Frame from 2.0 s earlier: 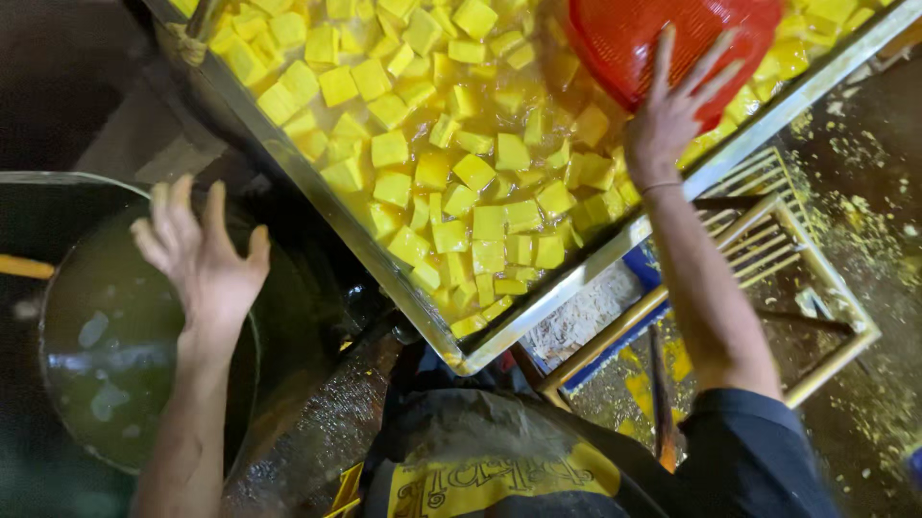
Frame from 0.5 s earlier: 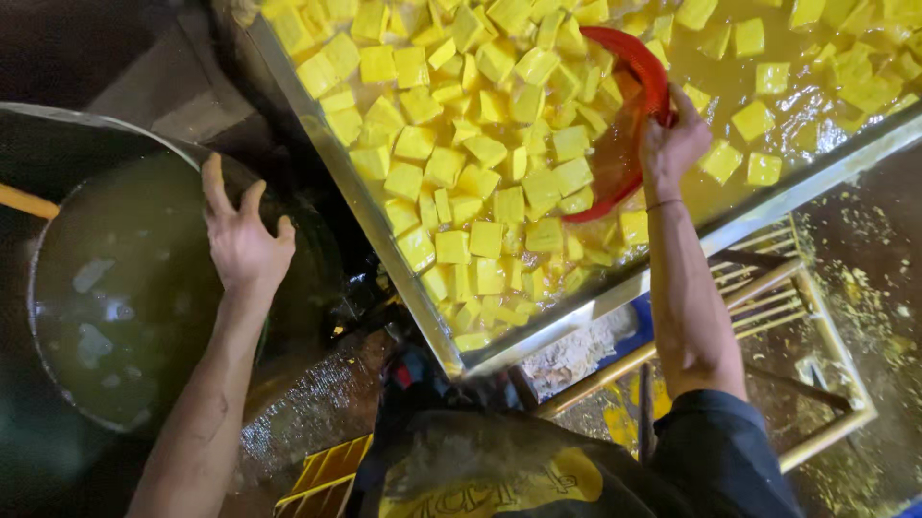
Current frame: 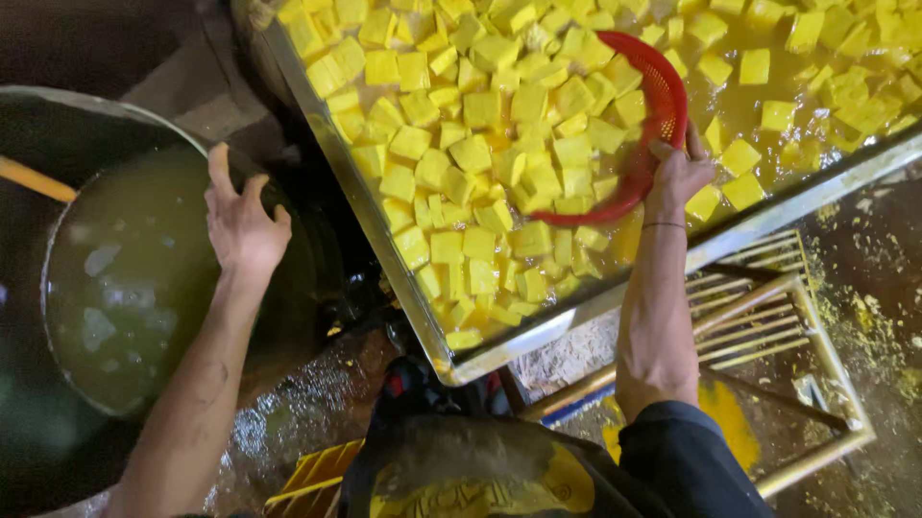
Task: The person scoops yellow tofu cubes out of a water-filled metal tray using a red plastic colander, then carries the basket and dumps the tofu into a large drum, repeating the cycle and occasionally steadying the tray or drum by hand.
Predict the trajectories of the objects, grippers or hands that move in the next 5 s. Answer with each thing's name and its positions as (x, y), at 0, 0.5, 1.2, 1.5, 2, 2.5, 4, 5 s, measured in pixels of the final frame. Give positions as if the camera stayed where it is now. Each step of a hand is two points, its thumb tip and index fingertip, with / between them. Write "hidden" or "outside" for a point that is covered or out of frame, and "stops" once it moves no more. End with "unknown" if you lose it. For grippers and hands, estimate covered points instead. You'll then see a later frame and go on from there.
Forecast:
red plastic colander: (627, 132) (663, 134) (656, 141) (663, 136) (615, 127) (626, 134) outside outside
batch of yellow tofu cubes: hidden hidden hidden hidden (599, 124) (603, 130) outside outside
left hand: (277, 215)/(263, 186) (281, 210)/(263, 184) (282, 209)/(267, 187) (280, 209)/(264, 186) (458, 188)/(431, 143) (557, 163)/(544, 167) outside outside
right hand: (656, 138)/(686, 107) (748, 144)/(779, 102) (685, 127)/(709, 90) (690, 135)/(722, 100) (683, 159)/(714, 133) (709, 157)/(739, 109) unknown

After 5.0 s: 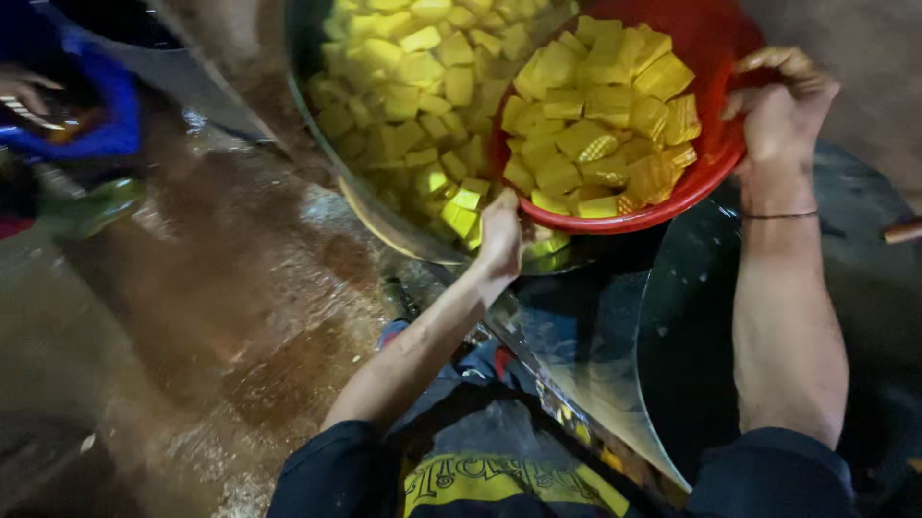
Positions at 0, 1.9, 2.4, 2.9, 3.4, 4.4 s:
red plastic colander: (631, 108) (744, 419) (756, 421) (760, 407) outside outside
left hand: (515, 183)/(532, 195) (517, 254)/(501, 253) (510, 260)/(490, 261) (506, 272)/(487, 274) outside outside
right hand: (752, 95)/(748, 68) (761, 501)/(814, 508) (758, 505)/(811, 512) (750, 505)/(811, 511) outside outside

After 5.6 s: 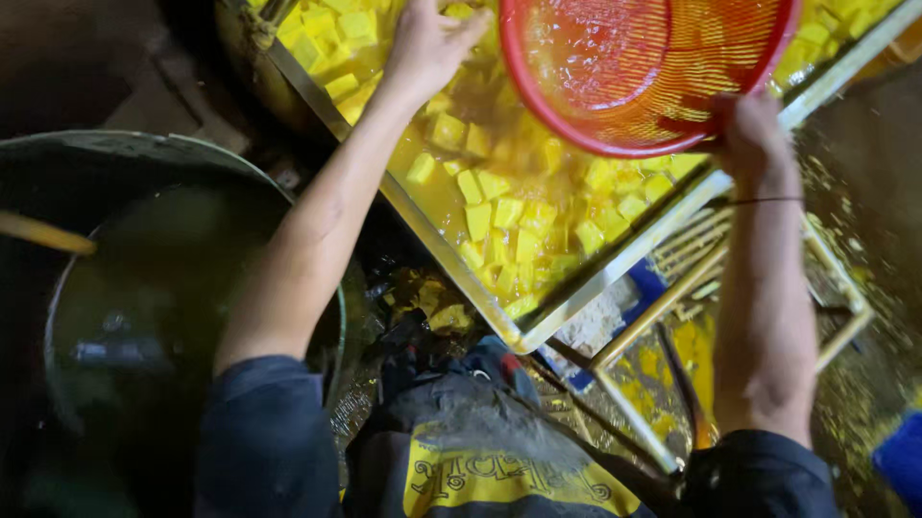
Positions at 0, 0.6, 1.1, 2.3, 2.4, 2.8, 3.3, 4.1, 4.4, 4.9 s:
red plastic colander: (648, 50) (714, 36) (648, 104) (598, 111) (593, 111) (588, 106) (606, 102) (599, 116) (586, 111) (567, 112)
left hand: (491, 15)/outside (341, 258)/(251, 219) (365, 250)/(284, 203) (347, 262)/(256, 215) (342, 264)/(251, 216) (330, 259)/(243, 211) (329, 262)/(235, 215) (333, 263)/(239, 219) (325, 261)/(232, 218) (503, 180)/(452, 149)
right hand: (706, 88)/(716, 59) (718, 86)/(710, 2) (606, 134)/(665, 79) (624, 84)/(633, 54) (617, 89)/(627, 54) (622, 101)/(640, 69) (689, 101)/(703, 58) (618, 94)/(630, 60) (625, 101)/(641, 66) (630, 117)/(646, 80)

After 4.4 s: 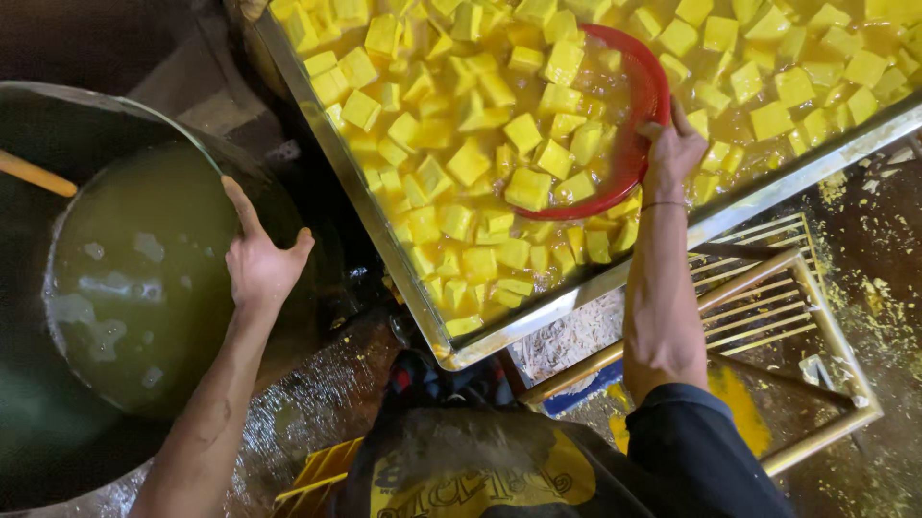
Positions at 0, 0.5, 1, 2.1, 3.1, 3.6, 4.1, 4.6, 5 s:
red plastic colander: (602, 125) (577, 125) (599, 120) outside outside outside outside outside outside
batch of yellow tofu cubes: hidden (562, 118) (582, 110) outside outside outside outside hidden hidden
left hand: (305, 235)/(219, 181) (489, 185)/(447, 146) (534, 164)/(520, 149) outside outside outside outside outside outside
right hand: (644, 121)/(669, 86) (641, 139)/(669, 102) (680, 151)/(706, 92) outside outside outside outside outside outside

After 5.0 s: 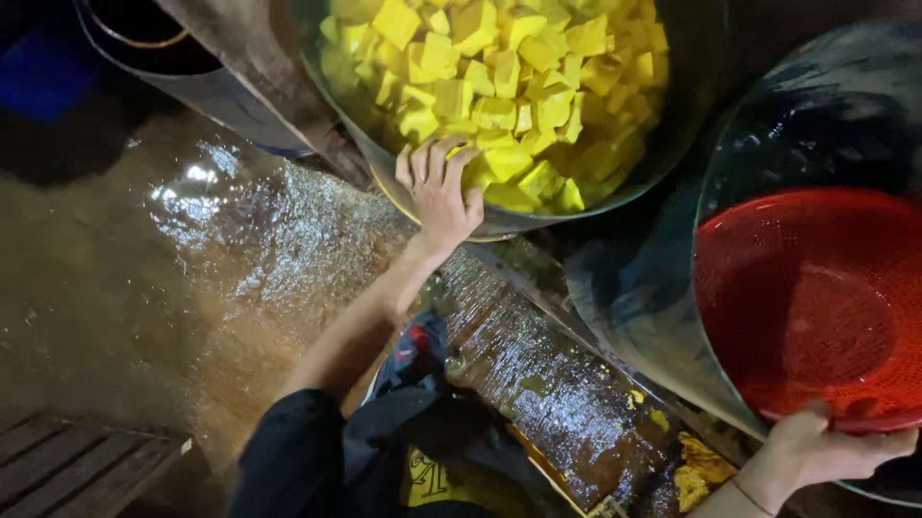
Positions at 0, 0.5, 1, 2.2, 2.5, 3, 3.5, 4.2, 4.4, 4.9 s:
red plastic colander: (824, 307) (827, 310) (840, 313) outside outside outside outside outside outside outside
left hand: (471, 184)/(468, 154) (483, 175)/(483, 143) (491, 154)/(491, 123) outside outside outside outside outside outside outside
right hand: (833, 409)/(910, 410) (841, 417)/(919, 417) (843, 413)/(912, 417) outside outside outside outside unknown

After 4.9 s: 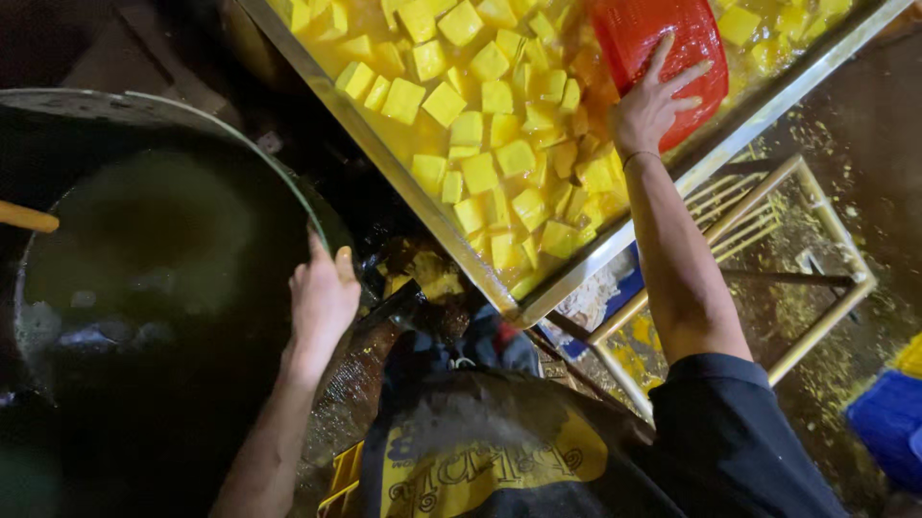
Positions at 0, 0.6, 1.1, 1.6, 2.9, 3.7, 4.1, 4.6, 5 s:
red plastic colander: (660, 65) (612, 76) (596, 70) (575, 68) (618, 77) (583, 69) (600, 62) (624, 68) (499, 87)
batch of yellow tofu cubes: hidden hidden hidden hidden hidden (564, 65) (581, 56) (601, 57) (465, 97)
left hand: (347, 252)/(309, 218) (351, 261)/(318, 230) (319, 270)/(293, 256) (310, 268)/(279, 252) (315, 271)/(288, 255) (481, 175)/(453, 144) (550, 102)/(539, 109) (570, 134)/(543, 95) (428, 237)/(395, 193)
right hand: (633, 100)/(678, 23) (631, 79)/(634, 85) (620, 44)/(632, 11) (608, 58)/(627, 20) (641, 43)/(654, 7) (654, 76)/(676, 42) (664, 71)/(674, 36) (697, 106)/(717, 41) (662, 89)/outside

